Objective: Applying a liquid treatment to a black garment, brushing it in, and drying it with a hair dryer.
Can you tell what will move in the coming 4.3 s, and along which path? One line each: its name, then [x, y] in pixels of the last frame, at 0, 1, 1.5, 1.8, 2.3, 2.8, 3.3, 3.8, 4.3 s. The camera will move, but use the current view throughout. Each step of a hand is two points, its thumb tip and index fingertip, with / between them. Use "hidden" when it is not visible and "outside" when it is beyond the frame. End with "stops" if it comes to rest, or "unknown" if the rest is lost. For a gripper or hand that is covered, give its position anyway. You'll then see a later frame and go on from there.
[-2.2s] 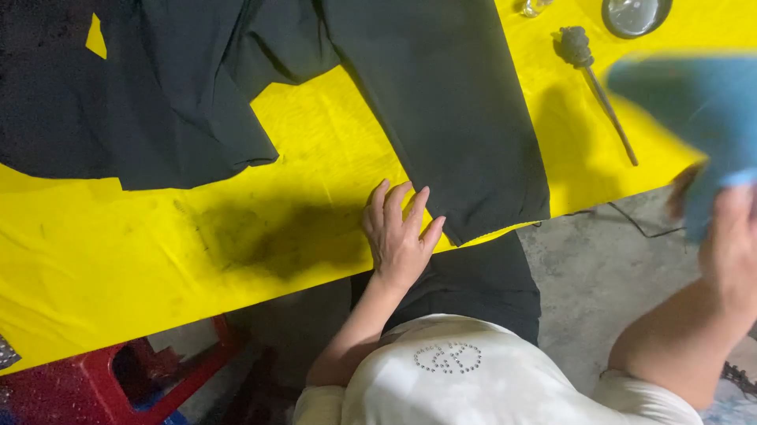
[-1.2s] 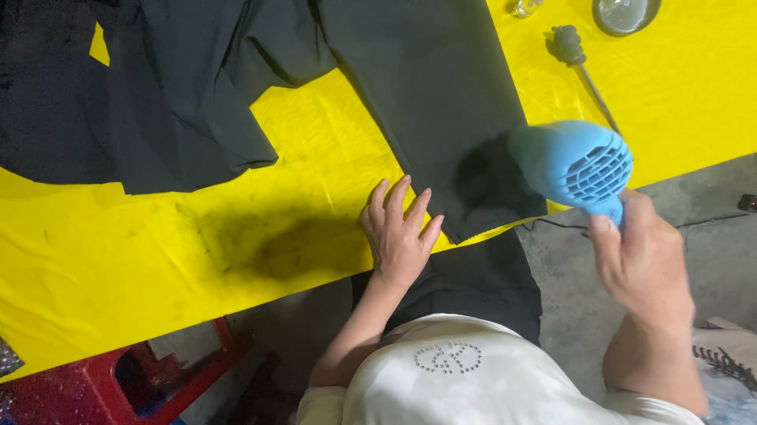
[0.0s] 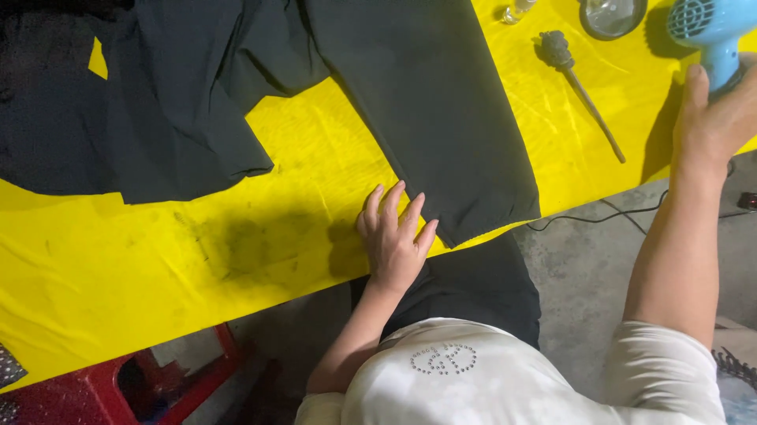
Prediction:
blue hair dryer: [712, 24] [698, 90] stops
stick brush with gray cloth head: [574, 79] [645, 44] [653, 54] [659, 61] [670, 74] [501, 194] [463, 221] [532, 207] [530, 209]
left hand: [432, 215]/[422, 196] [432, 214]/[421, 195] [431, 214]/[420, 195] [431, 214]/[420, 195] [430, 213]/[419, 195] [439, 220]/[419, 195] [448, 228]/[424, 192] [458, 235]/[427, 192] [460, 236]/[426, 192]
right hand: [699, 62]/[727, 66] [677, 78]/[667, 83] unknown

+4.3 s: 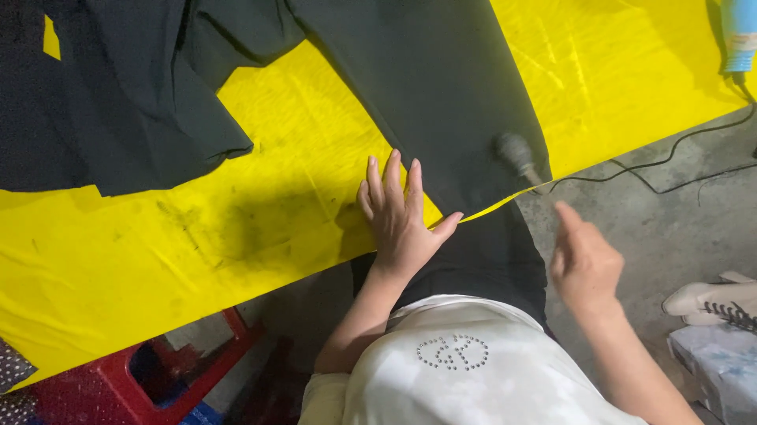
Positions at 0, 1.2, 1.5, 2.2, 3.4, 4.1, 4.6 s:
stick brush with gray cloth head: [532, 176] [493, 169] [488, 166] [514, 118] [465, 193] [511, 144] [494, 141]
right hand: [564, 233]/[556, 210] [541, 220]/[520, 198] [536, 218]/[518, 196] [547, 176]/[535, 153] [526, 239]/[502, 219] [553, 206]/[532, 179] [542, 191]/[529, 167]

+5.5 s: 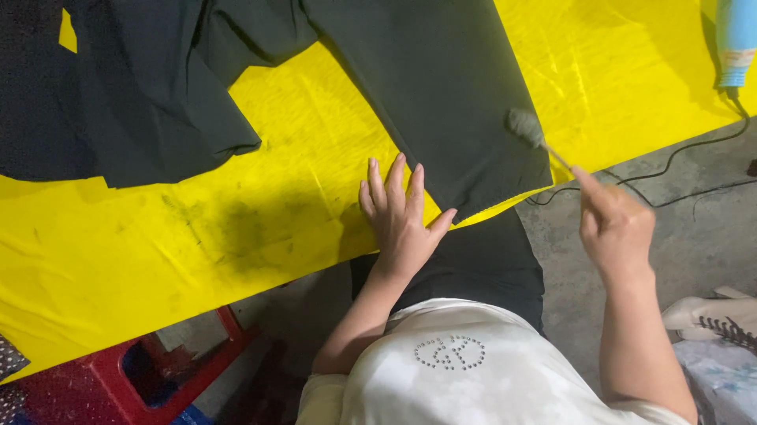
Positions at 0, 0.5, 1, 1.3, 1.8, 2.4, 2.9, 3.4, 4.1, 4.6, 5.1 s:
stick brush with gray cloth head: [545, 146] [551, 144] [490, 189] [531, 157] [534, 131] [524, 176] [513, 181] [483, 200] [546, 160] [531, 143] [509, 189]
right hand: [591, 193]/[576, 171] [596, 185]/[582, 165] [547, 224]/[527, 210] [570, 217]/[552, 192] [569, 188]/[555, 164] [562, 229]/[544, 204] [543, 236]/[529, 211] [525, 247]/[506, 224] [568, 221]/[556, 191] [554, 202]/[545, 175] [541, 246]/[529, 221]

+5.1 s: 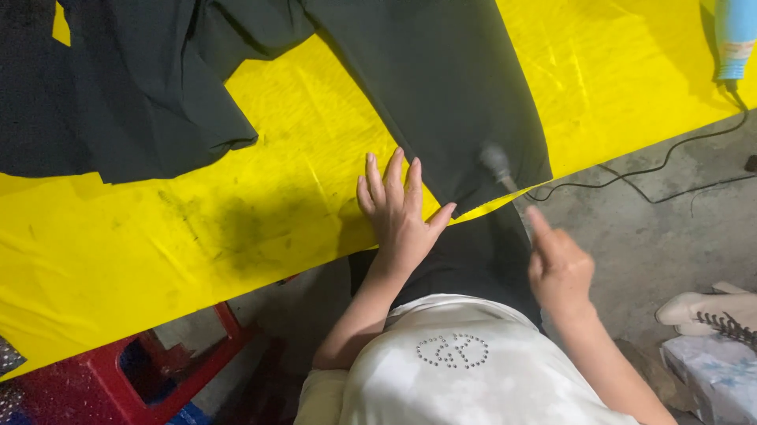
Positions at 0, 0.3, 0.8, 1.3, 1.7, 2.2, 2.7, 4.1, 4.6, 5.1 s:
stick brush with gray cloth head: [509, 183] [529, 178] [489, 192] [565, 136] [594, 55] [592, 47] stops
small clear spray bottle: hidden hidden hidden hidden hidden outside hidden [467, 168] [522, 146] [531, 56]
right hand: [541, 240]/[529, 215] [558, 235]/[544, 209] [533, 237]/[515, 216] [587, 196]/[579, 172] [631, 100]/[631, 95] outside outside [489, 176]/[445, 168] [530, 158]/[516, 135] [547, 162]/[503, 135]

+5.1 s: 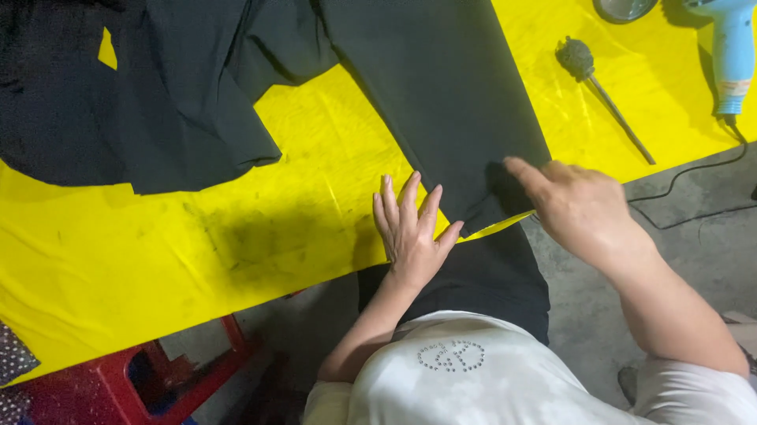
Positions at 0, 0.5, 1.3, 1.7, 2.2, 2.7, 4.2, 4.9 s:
blue hair dryer: [731, 24] [731, 24] [731, 24] [728, 6] [617, 171] [550, 203] outside [745, 46]
small clear spray bottle: [539, 89] [547, 10] [532, 2] stops
right hand: [553, 188]/[512, 161] outside [677, 8]/outside [710, 38]/[741, 32] [639, 220]/[626, 228] [588, 246]/[595, 236] [729, 36]/outside [606, 105]/[633, 95]

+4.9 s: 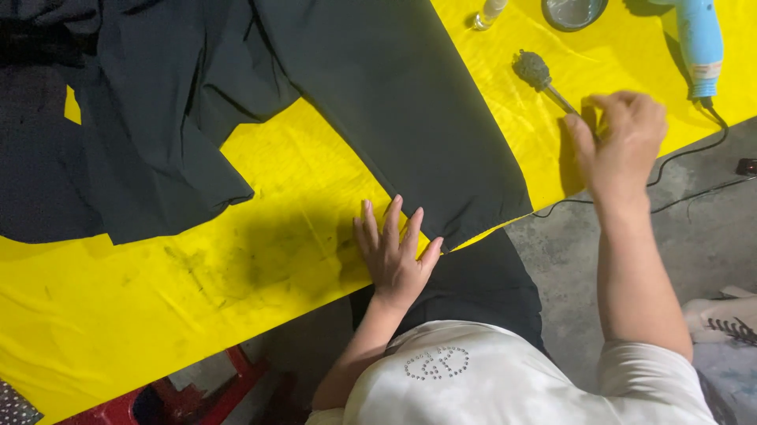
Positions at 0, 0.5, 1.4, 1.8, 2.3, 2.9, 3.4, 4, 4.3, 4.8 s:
stick brush with gray cloth head: [554, 93] [631, 6] [501, 195] [497, 222] [508, 214] [516, 193] [498, 205] [457, 225] [527, 169] [505, 176]
left hand: [437, 235]/[420, 214] [437, 236]/[420, 216] [437, 236]/[418, 214] [451, 243]/[422, 210] [456, 244]/[426, 209] [457, 246]/[423, 210] [456, 246]/[415, 208] [448, 248]/[408, 211] [446, 247]/[406, 211] [419, 233]/[383, 202]
right hand: [567, 113]/[592, 102] [646, 31]/outside [547, 221]/[530, 200] [539, 258]/[520, 240] [542, 252]/[524, 233] [541, 241]/[525, 219] [529, 246]/[512, 224] [498, 258]/[477, 243] [547, 208]/[546, 187] [540, 218]/[521, 193]

